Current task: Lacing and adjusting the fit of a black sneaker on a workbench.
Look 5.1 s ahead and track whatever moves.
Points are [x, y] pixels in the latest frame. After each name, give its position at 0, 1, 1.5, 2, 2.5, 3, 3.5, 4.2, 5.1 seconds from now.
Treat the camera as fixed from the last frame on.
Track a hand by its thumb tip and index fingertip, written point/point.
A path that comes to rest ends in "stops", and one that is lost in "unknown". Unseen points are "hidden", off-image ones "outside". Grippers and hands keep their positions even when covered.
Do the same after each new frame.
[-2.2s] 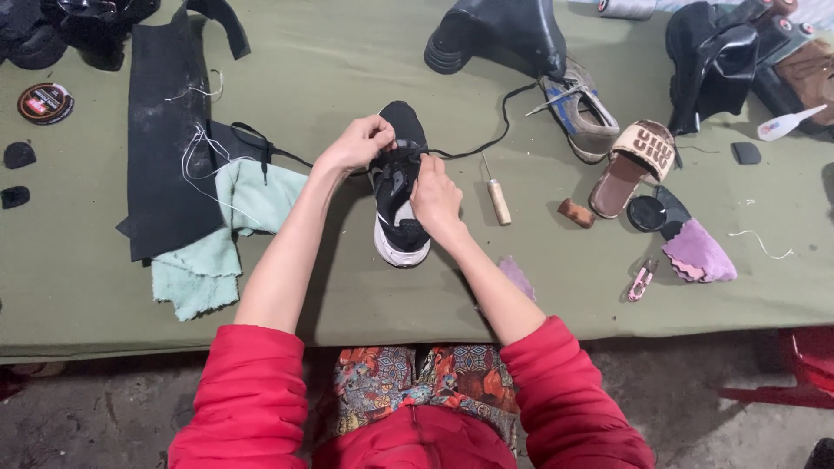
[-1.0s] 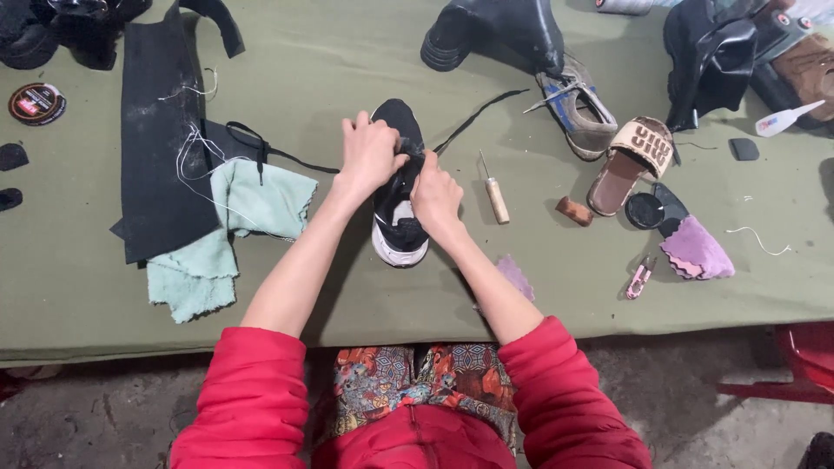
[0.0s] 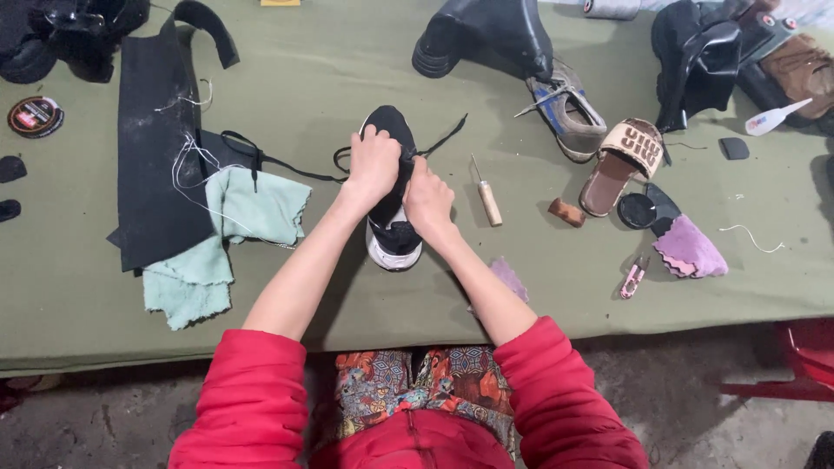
black shoelace: [343, 159] [327, 165] [305, 160] [310, 161] [315, 159] [309, 155] [313, 152] [316, 159] [318, 160]
left hand: [394, 158]/[392, 158] [309, 138]/[305, 123] [386, 200]/[369, 160] [382, 201]/[365, 160] [381, 199]/[372, 167] stops
right hand: [414, 181]/[416, 162] [414, 181]/[414, 164] [402, 149]/[406, 133] [396, 158]/[394, 147] [397, 159]/[393, 149] [402, 133]/[393, 132] [398, 134]/[395, 133] [390, 167]/[392, 160] [399, 173]/[395, 157]

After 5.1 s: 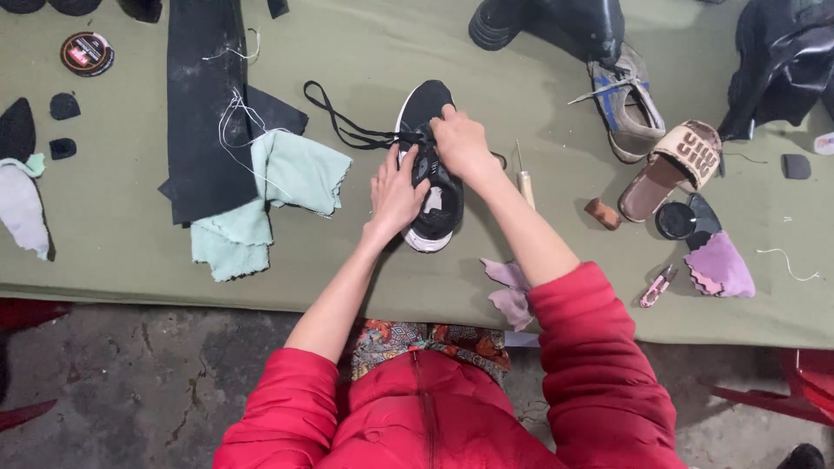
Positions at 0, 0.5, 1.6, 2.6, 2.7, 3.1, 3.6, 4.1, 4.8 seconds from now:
black sneaker with white sole: [429, 167] [430, 167] [426, 164] [431, 152] [430, 153] [409, 140] [386, 168] [400, 187] [400, 195]
black shoelace: [365, 137] [364, 142] [435, 187] stops
left hand: [426, 183]/[415, 149] [426, 183]/[415, 150] [418, 177]/[409, 144] [407, 168]/[403, 140] [406, 169]/[403, 140] [381, 173]/[376, 145] [397, 191]/[360, 163] [394, 210]/[380, 190] [399, 237]/[361, 210]
right hand: [440, 151]/[438, 133] [440, 143]/[441, 136] [417, 179]/[443, 135] [463, 183]/[472, 153] [465, 182]/[475, 151] [424, 207]/[472, 170] [431, 216]/[453, 172] [460, 201]/[461, 180] [460, 217]/[462, 197]

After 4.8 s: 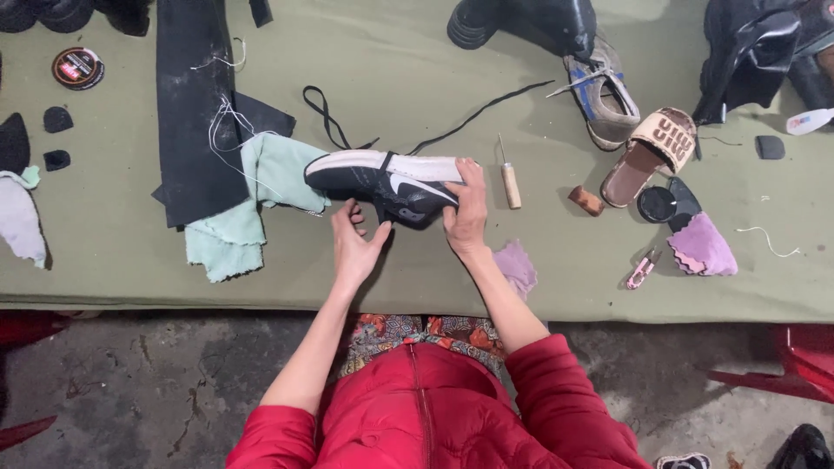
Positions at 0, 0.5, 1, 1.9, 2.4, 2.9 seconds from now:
black shoelace: [404, 152] [398, 154] [391, 137] [296, 147] [302, 151] [302, 151]
left hand: [389, 228]/[351, 203] [399, 158]/[380, 151] [388, 136]/[384, 144] [193, 116]/[168, 79] [424, 212]/[432, 174] [427, 193]/[434, 175]
right hand: [445, 203]/[447, 184] [447, 197]/[446, 179] [466, 186]/[452, 172] [472, 195]/[462, 149] [467, 188]/[453, 176] [463, 186]/[452, 180]

